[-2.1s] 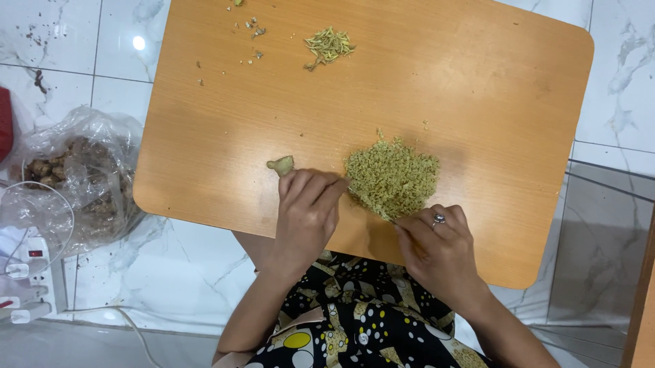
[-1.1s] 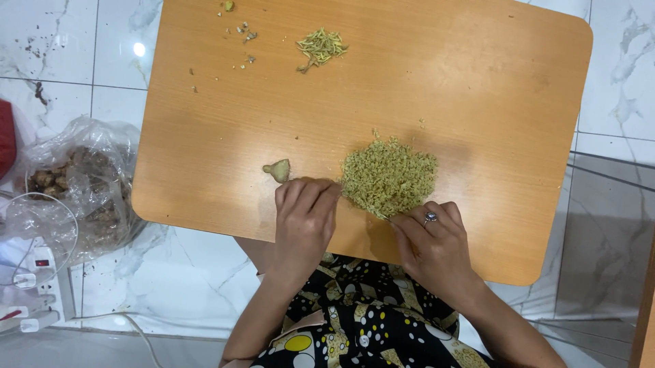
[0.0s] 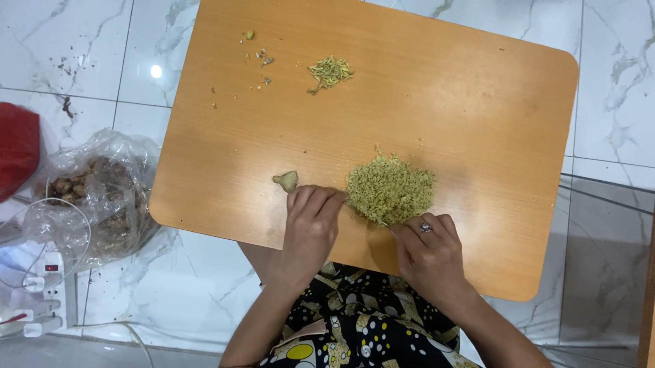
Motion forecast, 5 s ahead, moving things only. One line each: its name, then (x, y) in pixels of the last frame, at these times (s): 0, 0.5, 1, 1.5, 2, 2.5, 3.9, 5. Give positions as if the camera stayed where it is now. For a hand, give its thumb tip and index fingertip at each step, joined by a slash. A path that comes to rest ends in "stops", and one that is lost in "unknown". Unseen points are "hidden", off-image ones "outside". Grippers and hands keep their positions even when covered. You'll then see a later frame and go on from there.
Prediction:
small knife with yellow handle: (395, 231) (404, 226) (395, 233) (399, 230) (394, 230) (400, 216) (429, 177) (443, 133)
pile of minced ginger: (390, 190) (390, 190) (390, 190) (390, 190) (390, 190) (390, 190) (393, 200) (392, 204)
left hand: (338, 198)/(346, 197) (343, 202)/(353, 187) (334, 216)/(348, 192) (336, 215)/(351, 191) (339, 211)/(351, 184) (335, 202)/(350, 176) (351, 195)/(367, 176) (361, 156)/(382, 129)
right hand: (393, 223)/(391, 229) (413, 230)/(399, 221) (402, 236)/(392, 228) (406, 231)/(398, 225) (400, 231)/(391, 221) (400, 215)/(394, 209) (420, 174)/(418, 177) (433, 128)/(437, 132)

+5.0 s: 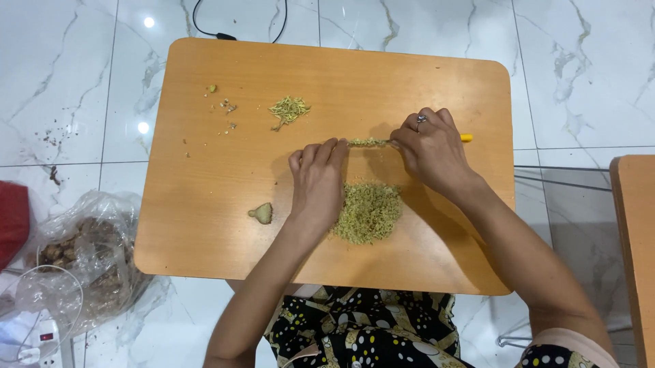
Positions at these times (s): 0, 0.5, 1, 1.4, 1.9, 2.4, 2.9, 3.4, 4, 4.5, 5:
small knife with yellow handle: (401, 141) (401, 180) (393, 209) (385, 203) (390, 209) (388, 213) (381, 214) (371, 221) (367, 233) (365, 231) (362, 232)
left hand: (332, 172)/(346, 145) (344, 185)/(348, 168) (332, 202)/(343, 179) (333, 194)/(345, 171) (331, 198)/(349, 172) (319, 206)/(343, 176) (317, 204)/(338, 177) (325, 213)/(331, 187) (321, 227)/(326, 198) (315, 222)/(322, 198) (322, 225)/(320, 199)
right hand: (392, 138)/(396, 141) (397, 175)/(399, 181) (393, 203)/(389, 207) (389, 198)/(380, 200) (391, 203)/(386, 206) (388, 204)/(383, 210) (384, 206)/(376, 213) (379, 225)/(368, 220) (375, 236)/(366, 231) (374, 234)/(365, 229) (367, 234)/(359, 227)

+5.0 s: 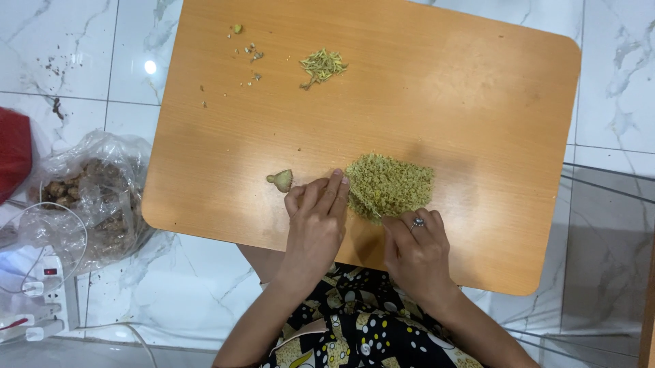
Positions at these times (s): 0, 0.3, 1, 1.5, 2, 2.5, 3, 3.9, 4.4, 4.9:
small knife with yellow handle: (386, 223) (392, 223) (381, 227) (399, 221) (402, 219) (398, 220) (398, 224) (400, 223) (401, 226) (391, 243)
left hand: (342, 208)/(344, 181) (339, 208)/(346, 176) (335, 206)/(339, 185) (345, 204)/(357, 176) (350, 196)/(363, 178) (347, 201)/(361, 178) (345, 203)/(359, 185) (343, 214)/(355, 185) (343, 213)/(355, 184) (335, 224)/(348, 208)
right hand: (391, 226)/(384, 218) (400, 222)/(390, 217) (390, 229)/(379, 229) (409, 224)/(400, 217) (407, 216)/(404, 218) (403, 218)/(397, 219) (403, 222)/(400, 222) (409, 228)/(399, 220) (407, 225)/(399, 221) (388, 237)/(386, 240)

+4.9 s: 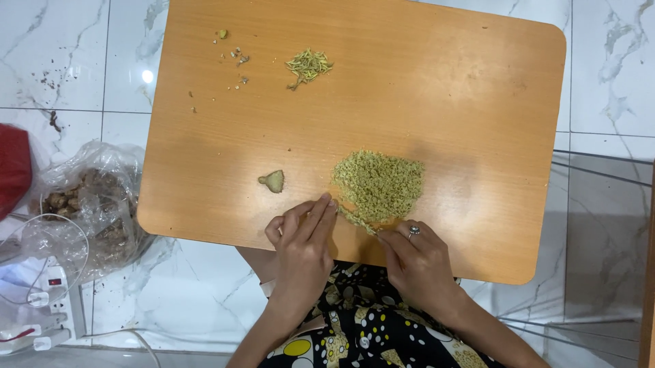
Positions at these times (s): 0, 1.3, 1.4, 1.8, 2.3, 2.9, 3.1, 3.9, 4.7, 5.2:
small knife with yellow handle: (382, 238) (395, 216) (394, 217) (388, 215) (387, 222) (385, 228) (380, 224) (381, 219) (400, 215) (437, 193)
left hand: (326, 222)/(338, 206) (330, 204)/(344, 184) (328, 204)/(343, 187) (335, 201)/(343, 182) (333, 208)/(340, 193) (324, 213)/(335, 191) (326, 218)/(333, 187) (321, 205)/(336, 178) (337, 195)/(355, 172) (370, 171)/(393, 154)
right hand: (380, 232)/(378, 236) (399, 213)/(392, 214) (397, 216)/(389, 217) (389, 208)/(386, 211) (391, 217)/(386, 221) (394, 232)/(382, 223) (389, 231)/(378, 220) (388, 221)/(382, 218) (407, 218)/(401, 210) (437, 194)/(437, 192)

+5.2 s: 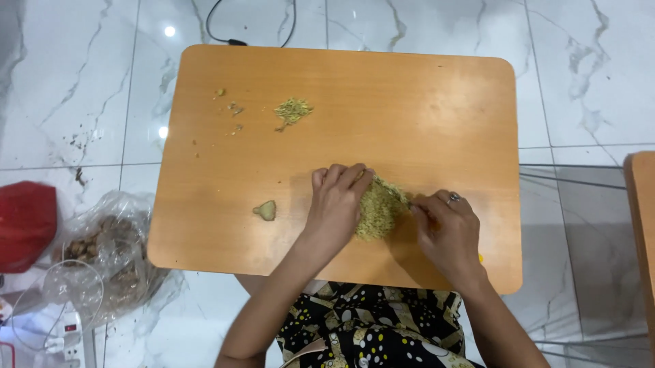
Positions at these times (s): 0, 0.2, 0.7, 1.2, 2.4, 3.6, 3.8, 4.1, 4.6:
small knife with yellow handle: (416, 208) (429, 203) (423, 207) (410, 206) (400, 211) (369, 192) (363, 183) (361, 180) (369, 184)
pile of minced ginger: (378, 209) (378, 209) (378, 209) (378, 209) (367, 211) (347, 207) stops
left hand: (354, 192)/(372, 175) (365, 179)/(386, 167) (253, 226)/(224, 208) (327, 203)/(328, 186) (346, 182)/(343, 186) (329, 228)/(334, 221) (325, 228)/(328, 218) (322, 217)/(330, 217) (327, 227)/(338, 224)
right hand: (415, 209)/(415, 207) (427, 203)/(427, 201) (430, 216)/(426, 207) (417, 212)/(415, 205) (397, 210)/(393, 212) (373, 192)/(365, 185) (369, 183)/(360, 178) (356, 174)/(362, 181) (368, 180)/(374, 187)

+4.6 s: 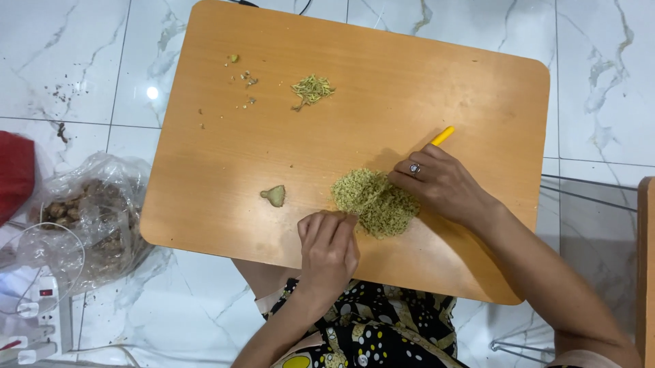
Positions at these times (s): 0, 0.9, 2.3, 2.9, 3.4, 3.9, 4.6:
small knife with yellow handle: (396, 178) (407, 188) (406, 184) (376, 160) (376, 167) (400, 180) (344, 151)
left hand: (347, 220)/(360, 217) (361, 229)/(368, 218) (360, 220)/(373, 216) (320, 200)/(334, 190) (327, 209)/(340, 202) (354, 224)/(362, 210) (306, 204)/(317, 193)
right hand: (395, 174)/(399, 182) (411, 198)/(402, 185) (407, 184)/(409, 187) (372, 151)/(378, 160) (376, 164)/(376, 168) (401, 196)/(394, 179) (347, 150)/(347, 151)

